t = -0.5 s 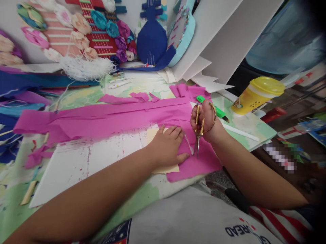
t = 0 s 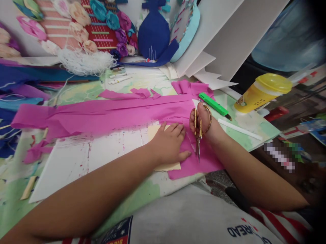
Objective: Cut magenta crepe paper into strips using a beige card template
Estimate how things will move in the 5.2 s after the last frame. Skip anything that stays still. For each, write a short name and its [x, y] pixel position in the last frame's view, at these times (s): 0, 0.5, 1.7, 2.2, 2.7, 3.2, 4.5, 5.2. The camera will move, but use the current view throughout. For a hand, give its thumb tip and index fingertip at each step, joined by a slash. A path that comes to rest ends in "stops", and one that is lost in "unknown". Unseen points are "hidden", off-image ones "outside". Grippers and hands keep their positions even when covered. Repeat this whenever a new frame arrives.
gold-handled scissors: hidden hidden [200, 147] [203, 148] [214, 143] [258, 120] [160, 106] [170, 101]
left hand: [192, 152]/[188, 130] [192, 153]/[188, 132] [192, 153]/[187, 130] [192, 152]/[187, 131] [191, 151]/[187, 128] [202, 201]/[197, 156] [207, 166]/[190, 142] [206, 157]/[191, 133]

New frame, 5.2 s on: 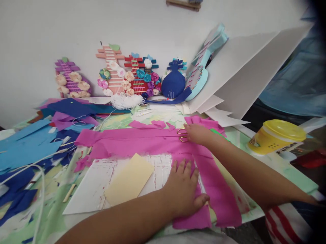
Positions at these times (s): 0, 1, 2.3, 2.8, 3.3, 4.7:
gold-handled scissors: [181, 134] [191, 133] [191, 136] [206, 144] [206, 144] [185, 137]
long magenta crepe paper sheet: [148, 142] [148, 142] [152, 143] [141, 139] [157, 143] [148, 142]
left hand: [212, 198]/[199, 169] [217, 206]/[200, 171] [189, 172]/[184, 181] [188, 140]/[183, 147] [184, 115]/[182, 119] [201, 175]/[191, 165]
right hand: [185, 137]/[184, 130] [165, 141]/[164, 133] [185, 127]/[190, 133] [203, 147]/[206, 152] [207, 149]/[209, 151] [183, 148]/[185, 135]

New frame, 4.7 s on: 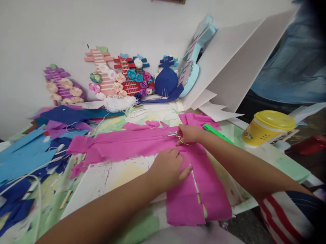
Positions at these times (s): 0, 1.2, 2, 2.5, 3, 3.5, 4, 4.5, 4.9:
gold-handled scissors: [179, 135] [177, 135] [199, 137] [211, 153] [205, 149] [203, 148] stops
left hand: [192, 172]/[184, 162] [203, 189]/[192, 162] [192, 221]/[189, 204] [199, 205]/[189, 202] [195, 180]/[190, 161] stops
right hand: [177, 146]/[179, 133] [173, 144]/[179, 133] [197, 144]/[200, 134] [207, 158]/[218, 157] [200, 152]/[215, 156] [202, 154]/[209, 153] [203, 153]/[210, 150] [202, 151]/[211, 151] [201, 151]/[210, 152]

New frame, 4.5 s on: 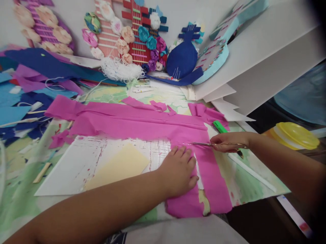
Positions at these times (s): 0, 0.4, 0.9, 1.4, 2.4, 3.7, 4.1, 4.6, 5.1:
gold-handled scissors: [214, 144] [213, 145] [210, 146] [211, 145] [209, 145] [207, 145] [204, 145] stops
left hand: [200, 177]/[196, 157] [199, 178]/[195, 157] [199, 178]/[195, 158] [199, 177]/[196, 157] [199, 177]/[195, 158] [191, 164]/[186, 153] [191, 165]/[185, 152] [191, 168]/[186, 153] [190, 169]/[185, 153]
right hand: [212, 149]/[220, 151] [212, 149]/[219, 151] [209, 152]/[216, 150] [209, 151]/[216, 150] [206, 151]/[216, 152] [206, 151]/[216, 153] [202, 152]/[213, 152] [202, 152]/[211, 151] [200, 149]/[213, 151]

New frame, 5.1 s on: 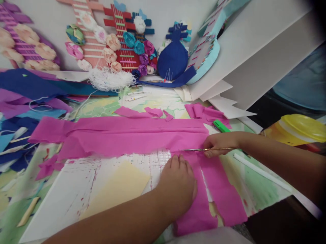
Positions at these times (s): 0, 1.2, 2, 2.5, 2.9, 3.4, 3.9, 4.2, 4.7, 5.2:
gold-handled scissors: [206, 150] [197, 152] [252, 158] [227, 175] [184, 205] [188, 216] [242, 158] [243, 110] [268, 110] [287, 202]
long magenta crepe paper sheet: [138, 136] [138, 136] [138, 136] [138, 159] hidden hidden hidden hidden [160, 159] [183, 182]
small cut magenta crepe paper piece: hidden hidden [190, 203] [183, 185] [174, 201] [177, 191] [223, 137] [233, 104] [229, 112] [229, 112]
left hand: [195, 180]/[187, 161] [197, 180]/[188, 166] [188, 179]/[189, 180] [189, 156]/[181, 158] [186, 152]/[184, 143] [193, 156]/[186, 135] [188, 148]/[180, 130] [168, 177]/[163, 154] [238, 190]/[228, 155] [229, 212]/[257, 208]
right hand: [203, 156]/[217, 155] [195, 162]/[204, 159] [242, 165]/[240, 160] [218, 183]/[223, 175] [191, 210]/[189, 204] [197, 219]/[194, 215] [246, 160]/[241, 159] [246, 106]/[245, 108] [262, 116]/[258, 108] [272, 201]/[273, 203]

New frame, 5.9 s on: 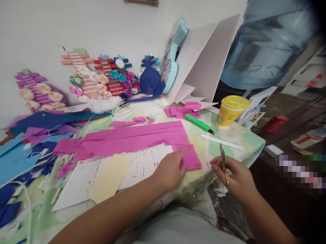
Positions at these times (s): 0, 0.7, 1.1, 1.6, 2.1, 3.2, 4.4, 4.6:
gold-handled scissors: [225, 167] [219, 158] [209, 135] [194, 142] [182, 146] [222, 160] [202, 148] [198, 145]
long magenta crepe paper sheet: [130, 139] [129, 139] [127, 138] [126, 139] [126, 139] [124, 142] [119, 141] [118, 141]
left hand: [186, 168]/[187, 154] [185, 170]/[182, 161] [178, 173]/[180, 171] [179, 173]/[181, 171] [181, 175]/[179, 174] [166, 151]/[177, 144] [173, 129]/[172, 125] [171, 128]/[171, 127]
right hand: [211, 164]/[212, 165] [209, 159]/[219, 165] [207, 140]/[212, 140] [191, 148]/[197, 146] [184, 151]/[185, 148] [220, 166]/[226, 159] [201, 154]/[208, 151] [198, 152]/[207, 149]

